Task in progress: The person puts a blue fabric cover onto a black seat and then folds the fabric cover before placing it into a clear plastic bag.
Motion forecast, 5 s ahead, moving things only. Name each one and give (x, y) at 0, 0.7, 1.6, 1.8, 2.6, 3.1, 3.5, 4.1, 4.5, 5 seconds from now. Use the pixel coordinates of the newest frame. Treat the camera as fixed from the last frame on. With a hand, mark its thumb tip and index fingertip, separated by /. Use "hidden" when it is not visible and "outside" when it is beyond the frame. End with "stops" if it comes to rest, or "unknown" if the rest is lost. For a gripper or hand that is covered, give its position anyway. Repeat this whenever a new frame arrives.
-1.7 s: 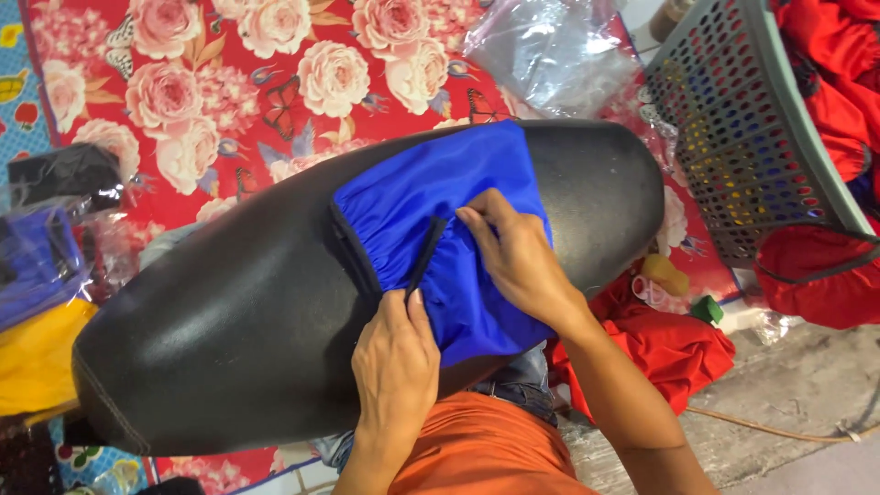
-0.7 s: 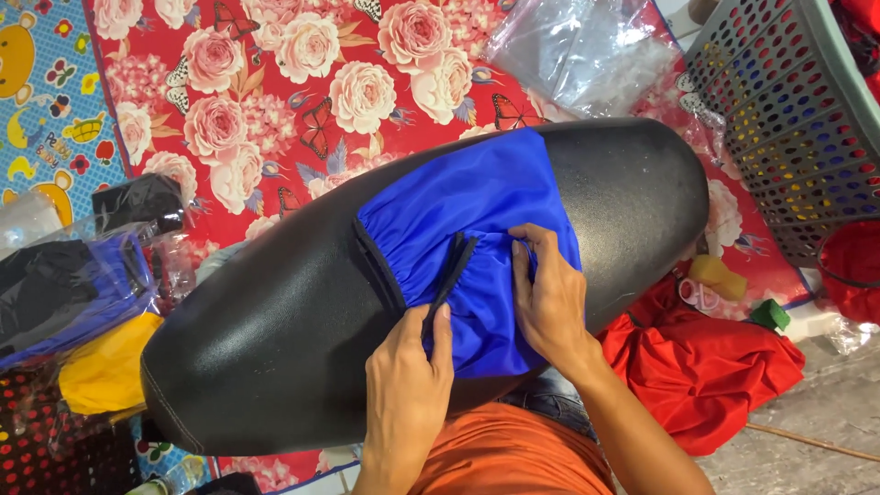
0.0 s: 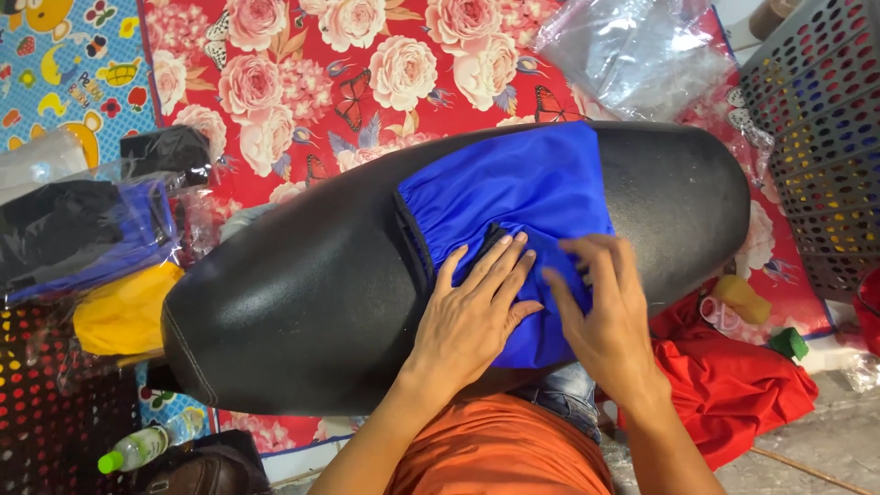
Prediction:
blue fabric seat cover: (506, 237) (501, 242) (500, 270) (510, 259) (505, 251) (495, 250) (487, 248) (485, 248) (487, 243) (502, 245)
left hand: (541, 303)/(530, 251) (515, 328)/(524, 295) (451, 317)/(463, 287) (477, 287)/(450, 247) (465, 237)/(440, 232) (453, 229)/(423, 227) (416, 246)/(407, 229) (393, 239)/(408, 228) (508, 296)/(518, 224) (502, 299)/(511, 237)
right hand: (544, 272)/(559, 246) (541, 360)/(524, 320) (560, 317)/(556, 292) (550, 242)/(568, 237) (576, 182)/(580, 204) (562, 183)/(583, 197) (563, 184)/(585, 196) (575, 179)/(586, 198) (575, 184)/(589, 202) (585, 186)/(600, 192)

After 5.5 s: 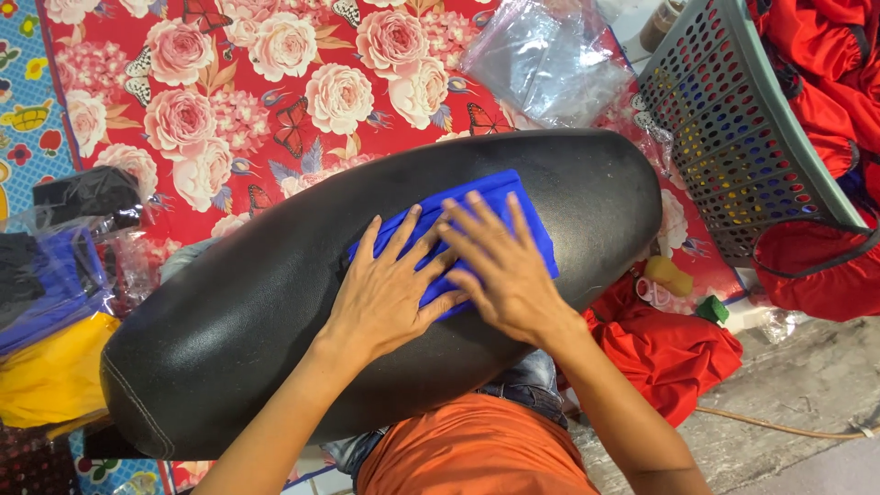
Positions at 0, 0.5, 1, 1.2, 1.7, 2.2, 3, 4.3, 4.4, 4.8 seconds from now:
blue fabric seat cover: (454, 247) (452, 248) (451, 246) (452, 246) (447, 243) (452, 245) (467, 246) (445, 252) (444, 254) (438, 255)
left hand: (459, 295)/(457, 242) (460, 288)/(451, 229) (425, 273)/(404, 213) (423, 273)/(393, 215) (483, 253)/(460, 185) (459, 273)/(439, 201) (441, 273)/(420, 222) (421, 272)/(414, 220) (401, 269)/(399, 220) (377, 273)/(357, 233)
right hand: (458, 265)/(450, 222) (438, 264)/(435, 191) (453, 248)/(446, 186) (461, 242)/(453, 181) (458, 247)/(454, 187) (460, 240)/(452, 184) (400, 281)/(396, 212) (457, 237)/(462, 173) stops

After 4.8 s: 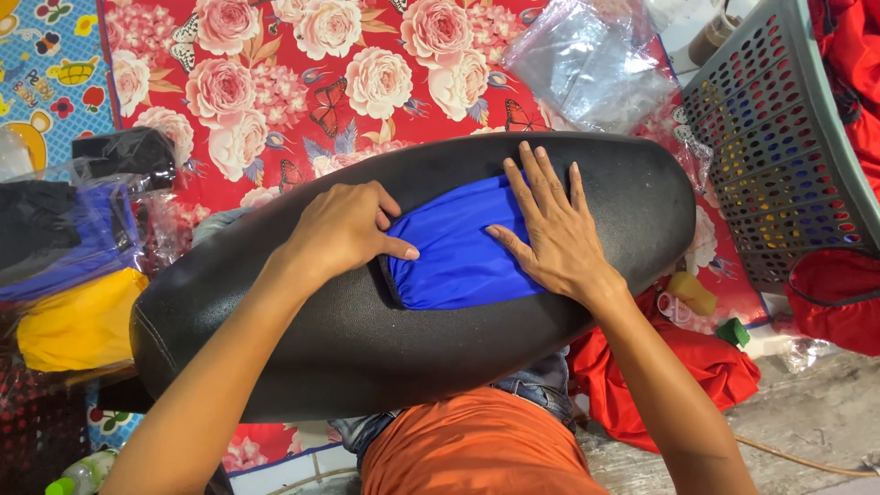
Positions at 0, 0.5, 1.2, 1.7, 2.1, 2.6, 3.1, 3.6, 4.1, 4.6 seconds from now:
blue fabric seat cover: (467, 243) (474, 240) (505, 221) (469, 239) (475, 242) (475, 220) stops
clear plastic bag: hidden hidden hidden hidden hidden hidden (589, 60) (588, 58) (618, 35) outside
left hand: (409, 254)/(391, 213) (409, 264)/(395, 230) (536, 339)/(549, 323) (516, 336)/(525, 325) (533, 364)/(538, 350) (366, 264)/(355, 230) (347, 263)/(318, 229) (350, 262)/(321, 232) (350, 269)/(320, 238) (352, 263)/(320, 228)
right hand: (490, 227)/(504, 160) (503, 219)/(519, 173) (573, 316)/(529, 306) (515, 302)/(507, 293) (535, 304)/(532, 266) (649, 109)/(656, 97) (600, 121)/(644, 85) (603, 114)/(614, 95) (620, 46)/(625, 36) outside

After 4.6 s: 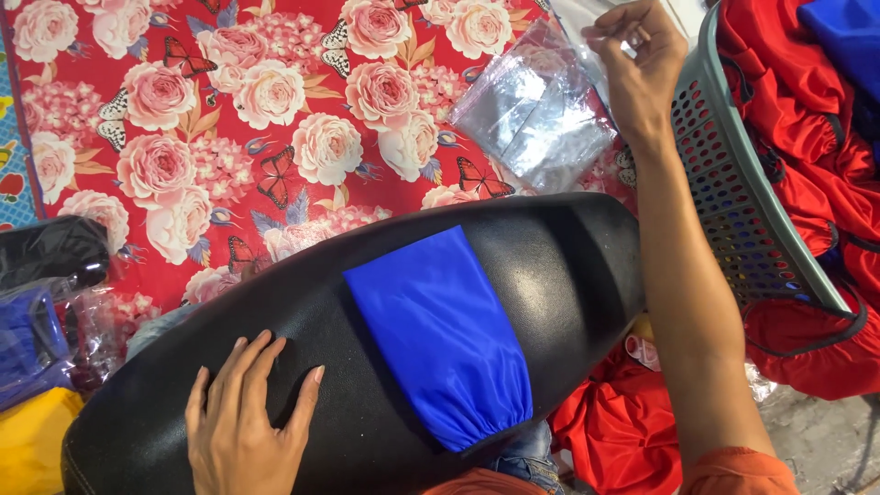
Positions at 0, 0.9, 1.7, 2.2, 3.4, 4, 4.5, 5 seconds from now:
clear plastic bag: (598, 34) (435, 324) (356, 323) (274, 386) (287, 377) (290, 375) (300, 358) (300, 353)
left hand: (313, 379)/(275, 348) (331, 372)/(329, 327) (239, 389)/(237, 357) (248, 491)/(247, 483) (357, 460)/(378, 416) (226, 435)/(197, 385) (143, 310)/(147, 308) (151, 325)/(161, 330)
right hand: (601, 48)/(603, 26) (348, 470)/(333, 454) (480, 402)/(499, 378) (357, 462)/(341, 395) (349, 341)/(312, 293) (364, 353)/(320, 310) (327, 340)/(300, 265) (230, 216)/(245, 226)

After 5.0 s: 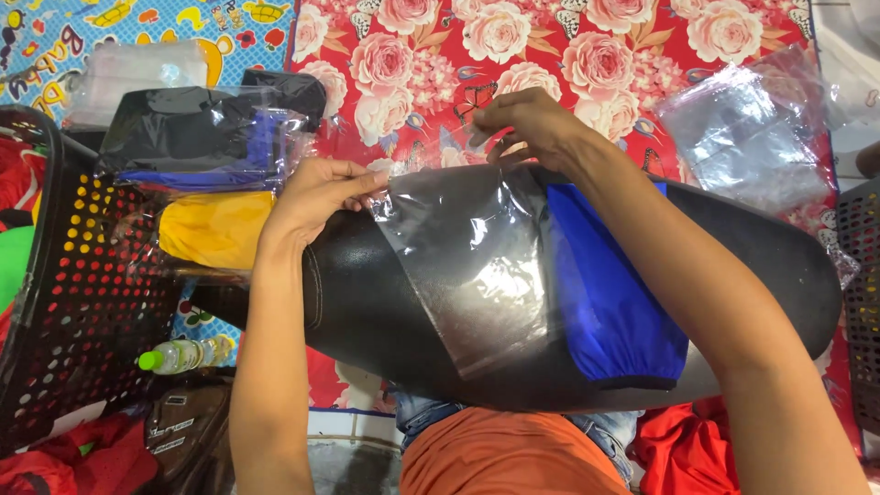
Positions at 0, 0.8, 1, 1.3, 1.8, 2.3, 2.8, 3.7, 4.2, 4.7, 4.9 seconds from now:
blue fabric seat cover: (615, 282) (615, 282) (615, 282) (615, 282) (625, 282) (632, 282) (658, 296) (667, 354) (572, 393) (567, 374) (571, 353)
clear plastic bag: (461, 261) (432, 247) (437, 251) (447, 254) (447, 254) (447, 254) (447, 254) (457, 242) (459, 243) (470, 254) (472, 256)
left hand: (378, 180)/(379, 188) (343, 182)/(336, 184) (344, 192)/(337, 182) (366, 196)/(373, 171) (603, 393)/(569, 334) (644, 381)/(596, 335) (592, 382)/(588, 354) (486, 309)/(489, 295) (485, 311)/(485, 297) (505, 341)/(509, 325) (500, 349)/(506, 332)
right hand: (474, 119)/(475, 133) (480, 339)/(465, 264) (489, 354)/(474, 274) (509, 375)/(507, 307) (666, 361)/(708, 335) (694, 388)/(719, 354) (710, 369)/(707, 345) (760, 419)/(770, 386) (654, 416)/(655, 383) (647, 399)/(641, 364) (642, 390)/(656, 381)

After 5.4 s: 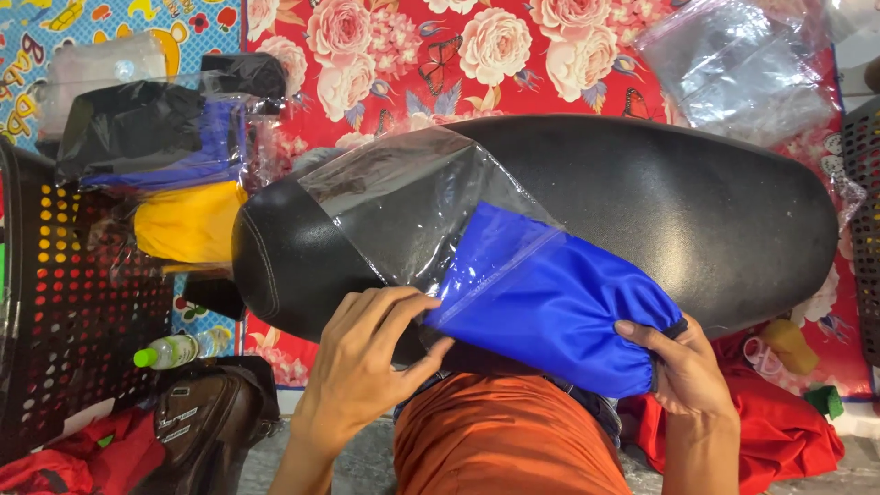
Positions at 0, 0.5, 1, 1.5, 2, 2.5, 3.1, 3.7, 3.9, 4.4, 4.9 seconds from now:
blue fabric seat cover: (553, 296) (546, 290) (545, 289) (540, 286) (543, 290) (538, 295) (553, 319) (545, 287) (544, 285) (501, 273) (480, 260)
clear plastic bag: (426, 213) (420, 216) (423, 202) (416, 202) (419, 203) (420, 205) (417, 206) (412, 214) (411, 214) (407, 225) (402, 223)
left hand: (445, 342)/(433, 300) (419, 318)/(420, 309) (396, 296)/(398, 284) (406, 300)/(398, 290) (410, 289)/(396, 282) (418, 290)/(396, 277) (425, 302)/(407, 287) (423, 317)/(407, 307) (415, 316)/(404, 310) (447, 331)/(448, 333) (477, 309)/(491, 271)
right hand: (628, 331)/(633, 315) (622, 333)/(618, 311) (627, 328)/(620, 308) (622, 326)/(614, 307) (626, 327)/(616, 312) (621, 333)/(615, 310) (634, 338)/(630, 304) (623, 319)/(625, 300) (620, 321)/(625, 309) (567, 326)/(573, 310) (550, 316)/(543, 293)

